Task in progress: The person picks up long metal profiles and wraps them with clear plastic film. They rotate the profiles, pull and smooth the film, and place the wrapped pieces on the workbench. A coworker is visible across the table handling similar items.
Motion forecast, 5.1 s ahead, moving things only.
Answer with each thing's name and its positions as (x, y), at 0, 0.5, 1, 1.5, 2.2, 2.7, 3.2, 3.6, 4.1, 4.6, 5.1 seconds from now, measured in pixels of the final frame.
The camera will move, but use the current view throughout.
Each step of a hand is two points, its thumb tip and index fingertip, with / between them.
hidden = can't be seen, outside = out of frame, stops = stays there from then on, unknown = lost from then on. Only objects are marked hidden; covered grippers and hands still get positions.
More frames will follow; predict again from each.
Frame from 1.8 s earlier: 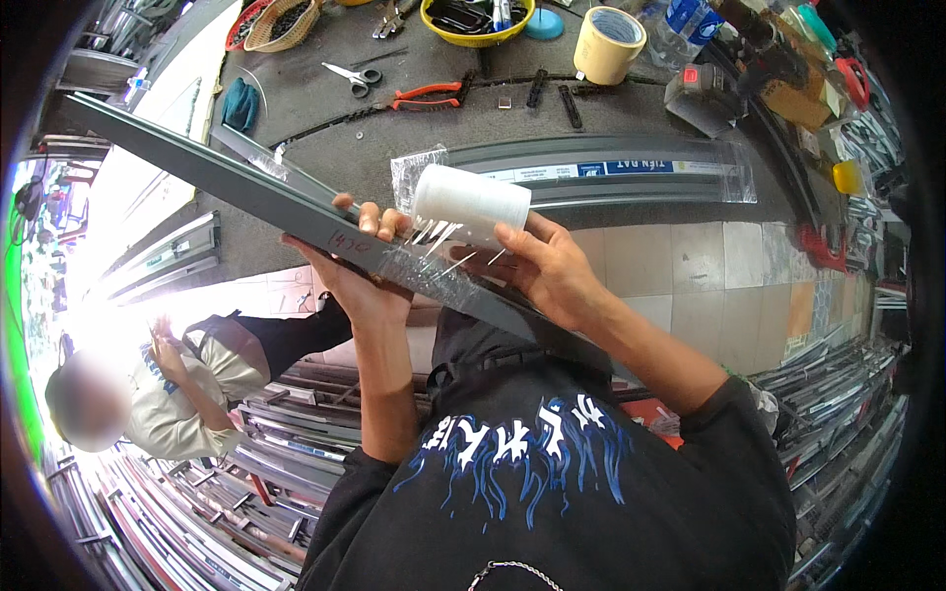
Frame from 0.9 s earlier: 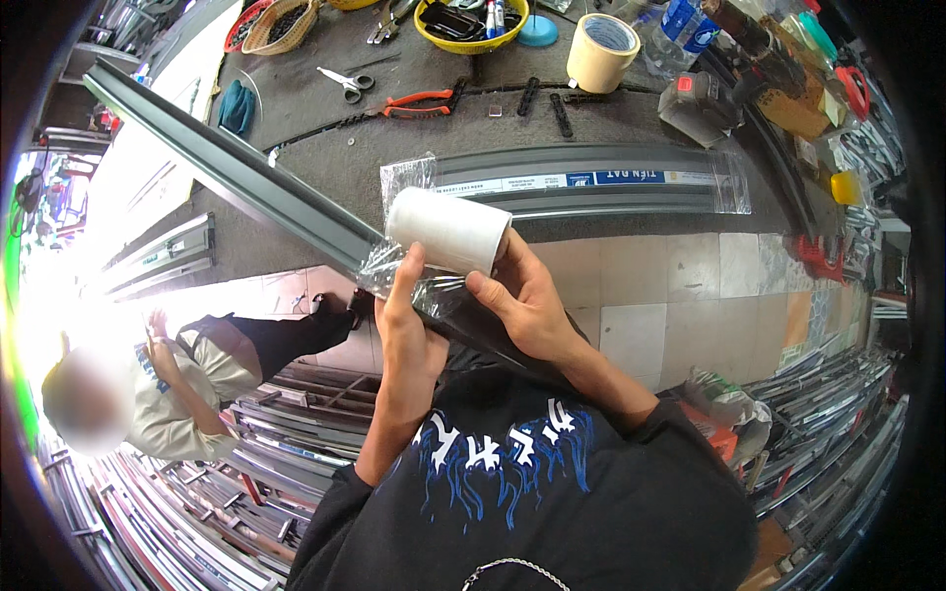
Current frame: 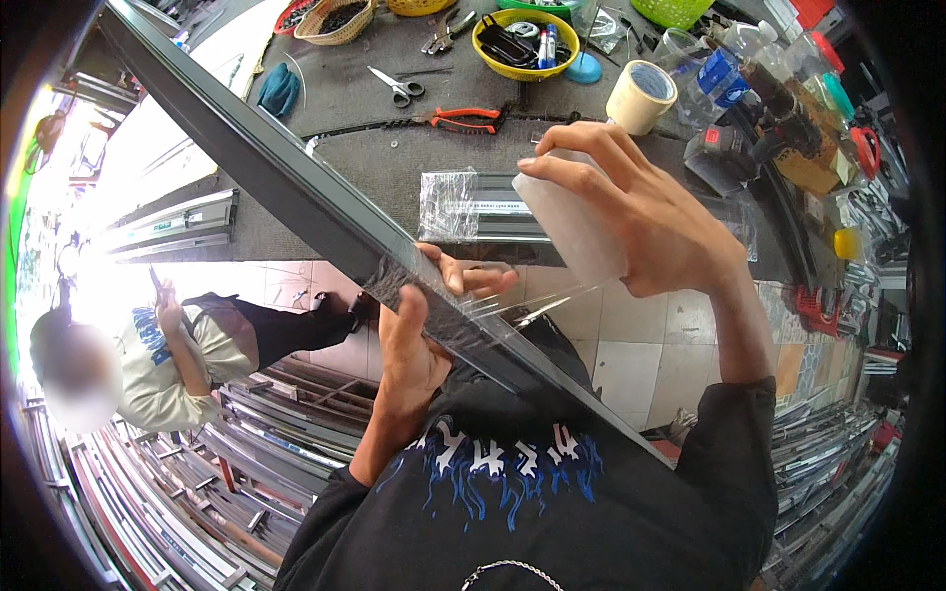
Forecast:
bundle of long dark gray metal profiles: (380, 262) (385, 243) (371, 242) (387, 236) (385, 186) (386, 172) (401, 197) (400, 220) (396, 224) (397, 233) (415, 219)
roll of clear plastic film: (573, 219) (506, 219) (509, 222) (503, 240) (520, 236) (523, 238) (515, 236) (517, 230) (512, 223) (493, 234) (498, 243)
left hand: (396, 290)/(440, 239) (343, 257)/(411, 218) (322, 245)/(384, 201) (329, 254)/(410, 203) (403, 213)/(416, 192) (357, 206)/(416, 168) (352, 186)/(405, 153) (338, 187)/(395, 148) (324, 189)/(391, 132) (318, 195)/(394, 180) (360, 182)/(405, 150)
right hand: (614, 254)/(538, 167) (521, 234)/(488, 169) (504, 248)/(504, 179) (516, 248)/(511, 202) (525, 249)/(538, 218) (524, 253)/(552, 228) (513, 250)/(548, 229) (522, 244)/(539, 190) (511, 240)/(532, 179) (482, 257)/(503, 194) (494, 255)/(503, 203)

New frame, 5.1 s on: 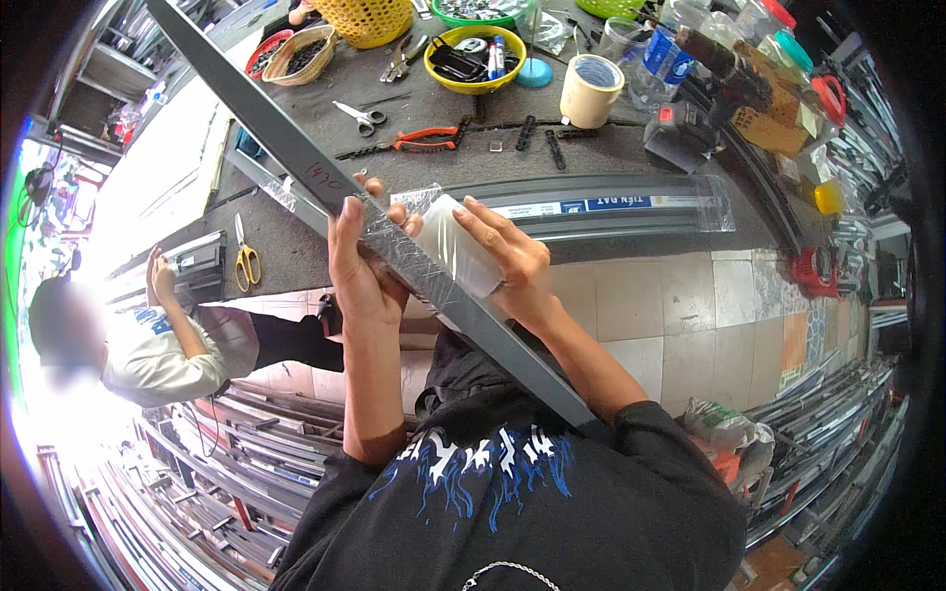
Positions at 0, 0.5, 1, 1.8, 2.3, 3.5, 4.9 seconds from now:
bundle of long dark gray metal profiles: (377, 232) (383, 275) (353, 254) (332, 264) (327, 222) (301, 180) (325, 196)
roll of clear plastic film: (463, 248) (436, 252) (444, 261) (454, 288) (477, 272) (464, 244) (480, 205)
left hand: (322, 203)/(363, 171) (298, 215)/(330, 181) (278, 216)/(316, 185) (219, 241)/(274, 173) (261, 215)/(321, 184) (277, 182)/(315, 166) (311, 212)/(346, 188)
right hand: (463, 261)/(459, 208) (448, 263)/(441, 217) (456, 289)/(457, 235) (450, 309)/(473, 276) (468, 291)/(493, 249) (457, 250)/(472, 207) (480, 219)/(498, 170)

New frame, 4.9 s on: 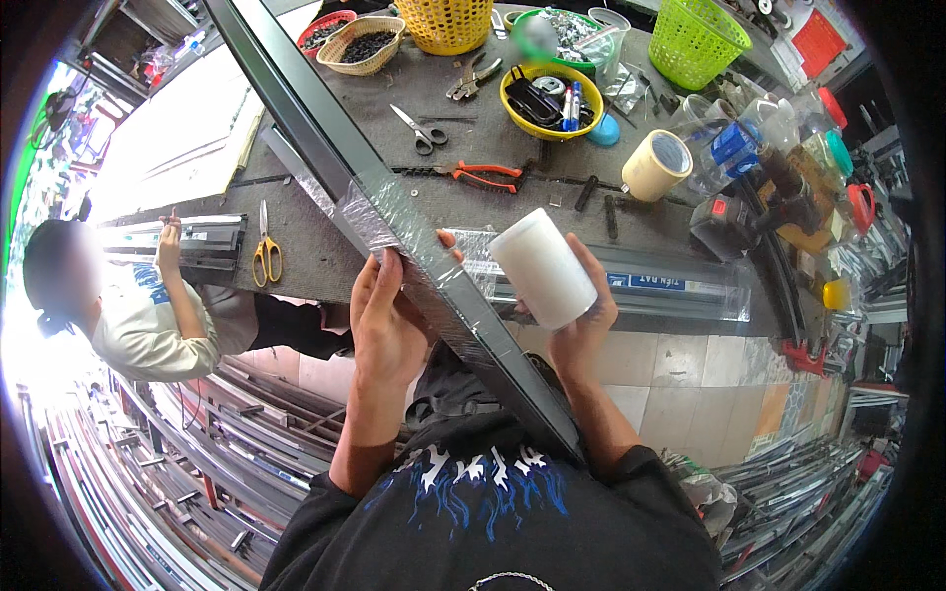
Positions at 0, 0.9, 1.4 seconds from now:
bundle of long dark gray metal profiles: (399, 236) (381, 228) (366, 224)
roll of clear plastic film: (542, 269) (490, 252) (486, 265)
left hand: (383, 254)/(421, 231) (321, 213)/(384, 176) (323, 248)/(403, 223)
right hand: (540, 283)/(567, 237) (483, 273)/(521, 210) (480, 289)/(497, 212)

